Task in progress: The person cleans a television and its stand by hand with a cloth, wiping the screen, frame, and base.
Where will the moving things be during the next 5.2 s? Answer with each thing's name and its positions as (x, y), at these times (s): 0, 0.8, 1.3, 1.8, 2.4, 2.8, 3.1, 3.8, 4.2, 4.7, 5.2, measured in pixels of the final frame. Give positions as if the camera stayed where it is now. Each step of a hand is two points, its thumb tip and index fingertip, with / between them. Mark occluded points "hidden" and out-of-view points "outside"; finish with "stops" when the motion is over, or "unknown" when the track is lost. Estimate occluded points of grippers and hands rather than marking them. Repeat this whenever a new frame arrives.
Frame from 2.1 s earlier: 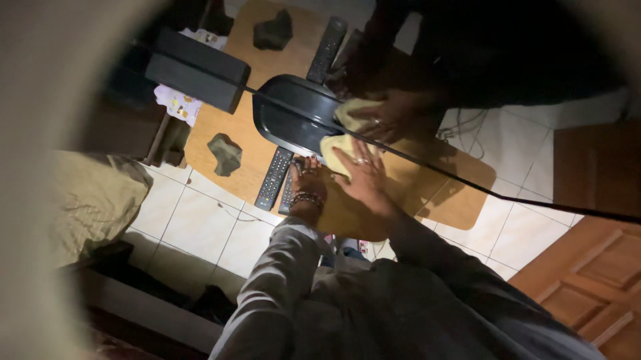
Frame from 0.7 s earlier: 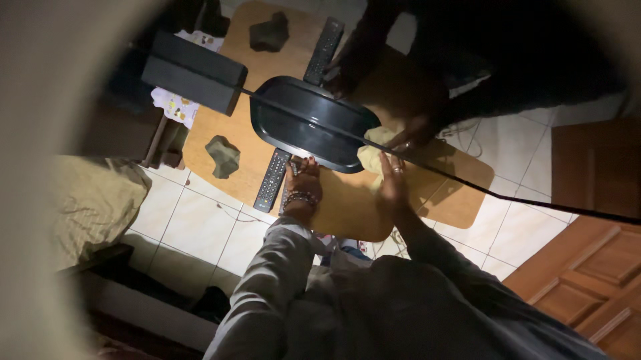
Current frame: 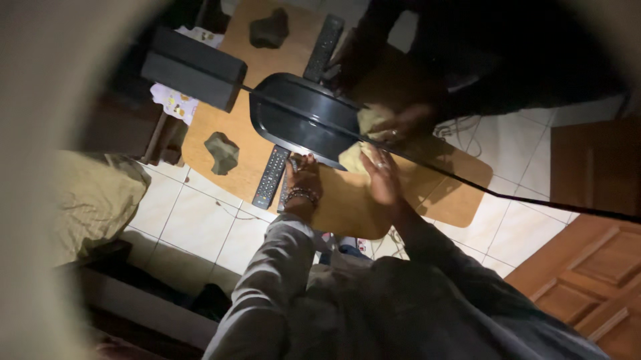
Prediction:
yellow cloth: (355, 158) (341, 163) (254, 129) (333, 154) (243, 117) (252, 107) (288, 131) (268, 124) (275, 134) (288, 140) (291, 137)
black set-top box: (188, 81) (188, 81) (188, 81) (188, 81) (188, 81) (188, 81) (188, 81) (188, 81) (190, 84) (196, 87) (178, 90)
left hand: (316, 177)/(314, 159) (317, 175)/(315, 159) (319, 174)/(311, 159) (310, 175)/(311, 158) (251, 139)/(244, 128) (267, 145)/(270, 135) (274, 145)/(272, 130) (181, 97)/(181, 93) (171, 88)/(182, 93) (184, 87)/(198, 96) (163, 105)/(179, 106)
right hand: (374, 170)/(358, 153) (354, 175)/(343, 163) (273, 144)/(254, 125) (339, 159)/(338, 149) (249, 124)/(250, 106) (258, 125)/(248, 111) (296, 145)/(288, 133) (269, 129)/(272, 118) (247, 131)/(263, 127) (271, 144)/(273, 127) (279, 143)/(283, 128)

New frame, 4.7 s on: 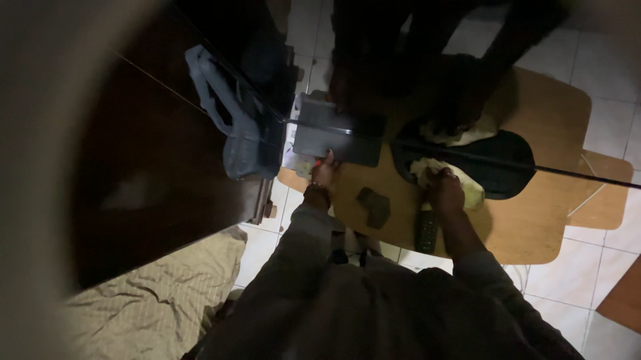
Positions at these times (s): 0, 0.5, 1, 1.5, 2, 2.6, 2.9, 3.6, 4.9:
yellow cloth: (448, 180) (444, 176) (431, 171) (321, 166) (351, 177) (325, 172) (324, 157) (320, 155) (359, 161)
black set-top box: (338, 146) (332, 154) (331, 168) (324, 175) (321, 168) (320, 161) (323, 171) (328, 171) (325, 156)
left hand: (329, 149)/(336, 154) (323, 171)/(331, 168) (322, 188)/(324, 194) (325, 193)/(318, 185) (327, 191)/(324, 184) (323, 189)/(320, 181) (327, 186)/(323, 181) (326, 187)/(319, 180) (320, 172)/(321, 165)
right hand: (428, 186)/(426, 170) (432, 183)/(431, 168) (431, 183)/(428, 166) (322, 182)/(312, 170) (352, 207)/(339, 190) (316, 188)/(293, 185) (315, 170)/(296, 166) (320, 173)/(298, 165) (362, 178)/(343, 167)

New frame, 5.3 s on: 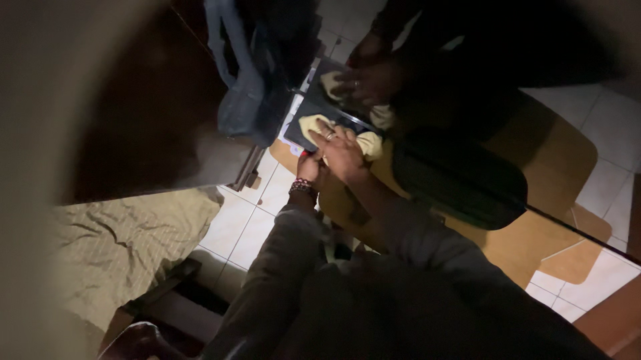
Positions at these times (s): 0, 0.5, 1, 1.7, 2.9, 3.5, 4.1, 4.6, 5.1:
yellow cloth: (335, 135) (378, 153) (327, 134) (372, 156) (355, 153) (340, 149) (351, 155) (316, 137) (338, 151)
left hand: (321, 147)/(323, 142) (323, 143)/(327, 150) (290, 131)/(302, 135) (300, 133)/(313, 144) (333, 151)/(330, 146) (347, 162)/(331, 163) (346, 161)/(335, 156) (332, 157)/(314, 151) (332, 156)/(318, 147)
right hand: (323, 152)/(310, 133) (376, 168)/(367, 145) (313, 155)/(299, 136) (371, 175)/(353, 158) (362, 170)/(339, 152) (353, 164)/(333, 148) (357, 175)/(337, 166) (311, 155)/(287, 142) (328, 164)/(323, 156)

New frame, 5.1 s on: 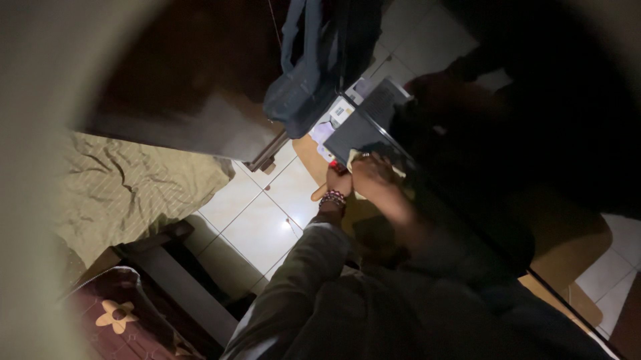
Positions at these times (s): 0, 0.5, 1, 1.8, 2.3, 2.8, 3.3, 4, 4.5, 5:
yellow cloth: (367, 163) (357, 133) (395, 170) (394, 171) (381, 173) (385, 165) (384, 186) (386, 220) (379, 203) (371, 180)
black set-top box: (363, 148) (356, 147) (360, 148) (361, 152) (363, 148) (358, 149) (364, 152) (370, 145) (368, 130) (365, 132)
left hand: (357, 167)/(345, 154) (347, 167)/(339, 160) (350, 159)/(339, 159) (348, 159)/(336, 156) (348, 159)/(343, 154) (328, 152)/(340, 152) (331, 151)/(339, 150) (345, 141)/(345, 139) (345, 120)/(342, 119) (335, 164)/(333, 163)
right hand: (354, 172)/(350, 163) (353, 143)/(348, 123) (391, 182)/(396, 161) (399, 187)/(395, 165) (367, 193)/(359, 171) (380, 200)/(377, 164) (371, 205)/(361, 194) (391, 206)/(389, 187) (383, 186)/(384, 173) (368, 181)/(371, 172)

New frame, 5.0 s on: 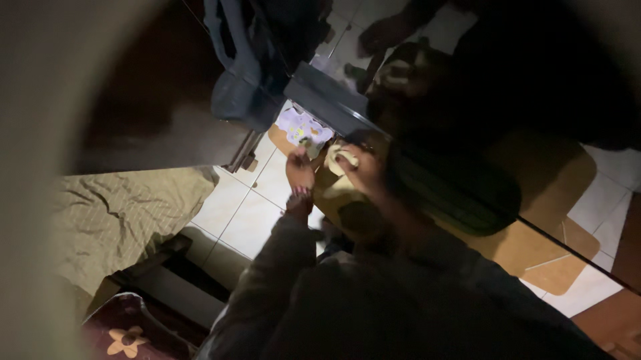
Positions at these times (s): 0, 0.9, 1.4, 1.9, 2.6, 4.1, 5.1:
yellow cloth: (343, 160) (372, 198) (406, 219) (392, 226) (406, 277) (339, 247) (323, 283)
left hand: (307, 151)/(305, 149) (363, 181)/(370, 168) (357, 206)/(357, 191) (413, 271)/(416, 248) (406, 250)/(408, 239) (142, 242)/(151, 237) (239, 265)/(229, 264)
right hand: (340, 162)/(341, 152) (399, 209)/(398, 187) (438, 206)/(413, 208) (430, 237)/(414, 210) (414, 263)/(417, 238) (478, 211)/(477, 203) (426, 249)/(417, 248)

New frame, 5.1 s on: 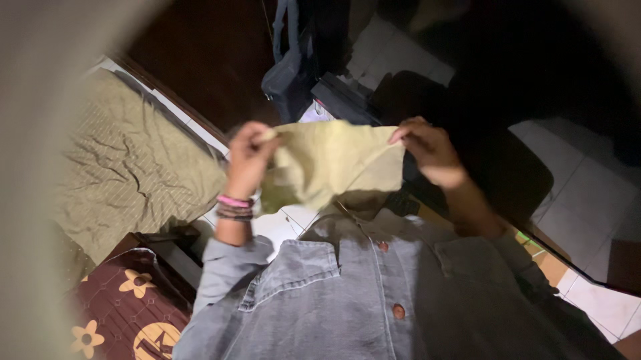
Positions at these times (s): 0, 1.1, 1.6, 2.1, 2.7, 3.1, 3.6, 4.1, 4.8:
yellow cloth: (330, 160) (385, 151) (373, 129) (367, 138) (362, 186) (336, 140) (351, 137) (356, 132) (374, 135)
left hand: (278, 140)/(272, 137) (347, 159)/(339, 148) (324, 135)/(319, 127) (310, 129)/(312, 121) (321, 158)/(337, 163) (317, 151)/(317, 133) (315, 137)/(302, 118) (313, 137)/(308, 128) (348, 132)/(343, 132)
right hand: (401, 141)/(394, 136) (424, 125)/(414, 123) (433, 121)/(428, 114) (434, 120)/(429, 115) (398, 134)/(369, 152) (391, 151)/(381, 139) (389, 149)/(391, 129) (404, 129)/(405, 122) (399, 123)/(402, 119)

